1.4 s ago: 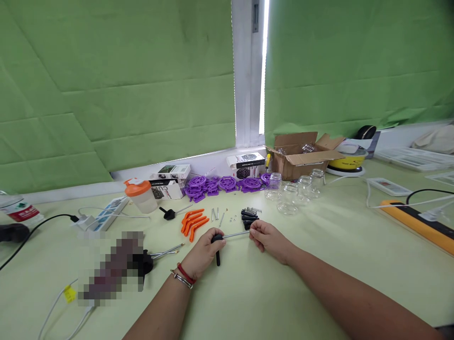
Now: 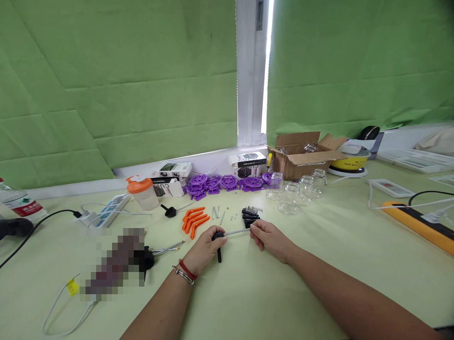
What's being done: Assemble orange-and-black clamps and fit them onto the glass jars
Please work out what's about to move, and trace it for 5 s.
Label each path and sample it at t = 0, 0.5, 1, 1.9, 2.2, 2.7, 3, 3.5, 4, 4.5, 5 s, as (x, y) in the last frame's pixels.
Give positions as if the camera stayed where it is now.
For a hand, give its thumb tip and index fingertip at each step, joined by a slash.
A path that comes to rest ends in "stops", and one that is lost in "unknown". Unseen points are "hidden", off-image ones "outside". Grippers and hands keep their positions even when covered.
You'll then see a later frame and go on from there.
black pump head with metal rod: (223, 236) (223, 235) (223, 235) (223, 234) (223, 234) (223, 234) (223, 234) (223, 235) (223, 234) (223, 235) (186, 216)
left hand: (227, 238)/(226, 235) (228, 235)/(227, 233) (228, 236)/(227, 233) (228, 235)/(227, 232) (227, 234)/(227, 232) (228, 234)/(228, 232) (228, 235)/(227, 233) (229, 236)/(228, 233) (229, 236)/(227, 233) (229, 236)/(227, 233) (189, 217)/(190, 210)

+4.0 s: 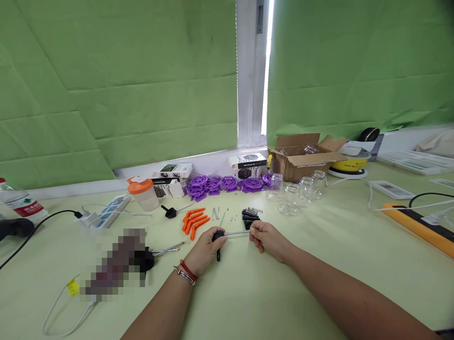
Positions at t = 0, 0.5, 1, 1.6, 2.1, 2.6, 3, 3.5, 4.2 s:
black pump head with metal rod: (223, 235) (223, 236) (187, 216) (162, 230) hidden hidden hidden (158, 238) (158, 238)
black pump head with metal rod: (172, 212) (172, 212) (172, 212) (172, 212) (172, 212) (172, 202) (172, 194) (215, 219) (206, 223)
left hand: (229, 237)/(227, 234) (229, 237)/(227, 234) (190, 218)/(190, 211) (159, 228)/(159, 229) (171, 222)/(168, 220) (177, 212)/(179, 213) (180, 208)/(178, 203) (206, 213)/(213, 213) (206, 216)/(207, 216)
right hand: (250, 228)/(253, 238) (250, 228)/(253, 237) (253, 225)/(251, 233) (253, 225)/(251, 235) (252, 225)/(251, 235) (253, 225)/(251, 235) (252, 225)/(251, 235) (244, 223)/(244, 226) (232, 210)/(229, 213)

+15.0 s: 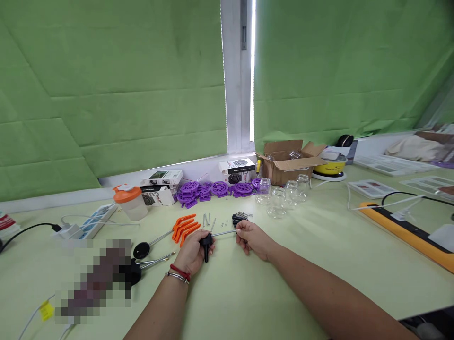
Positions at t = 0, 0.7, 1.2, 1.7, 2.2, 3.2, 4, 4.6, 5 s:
right hand: (235, 231)/(238, 232) (235, 232)/(238, 233) (239, 226)/(236, 219) (247, 223)/(247, 225) (240, 234)/(238, 234) stops

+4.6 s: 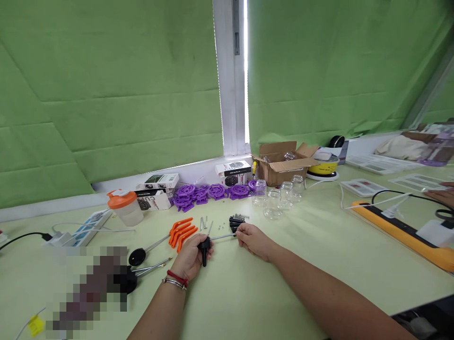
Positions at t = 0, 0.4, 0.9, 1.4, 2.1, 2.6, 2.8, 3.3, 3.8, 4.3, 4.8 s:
black pump head with metal rod: (207, 245) (207, 245) (208, 246) (185, 231) (152, 226) (150, 229) (148, 231) (145, 236) stops
black angled clamp lever: hidden hidden hidden hidden hidden hidden hidden (239, 233) (239, 234) (239, 236) (233, 243)
left hand: (207, 237)/(207, 238) (207, 237)/(207, 237) (211, 238)/(209, 239) (194, 230)/(188, 229) (152, 220)/(147, 225) unknown
right hand: (237, 233)/(238, 237) (236, 234)/(238, 237) (236, 233)/(238, 237) (237, 232)/(240, 239) (236, 234)/(239, 240) (236, 235)/(238, 241) (237, 235)/(239, 242) (245, 230)/(244, 230) (243, 237)/(237, 235) (244, 239)/(237, 238) (239, 245)/(234, 244)

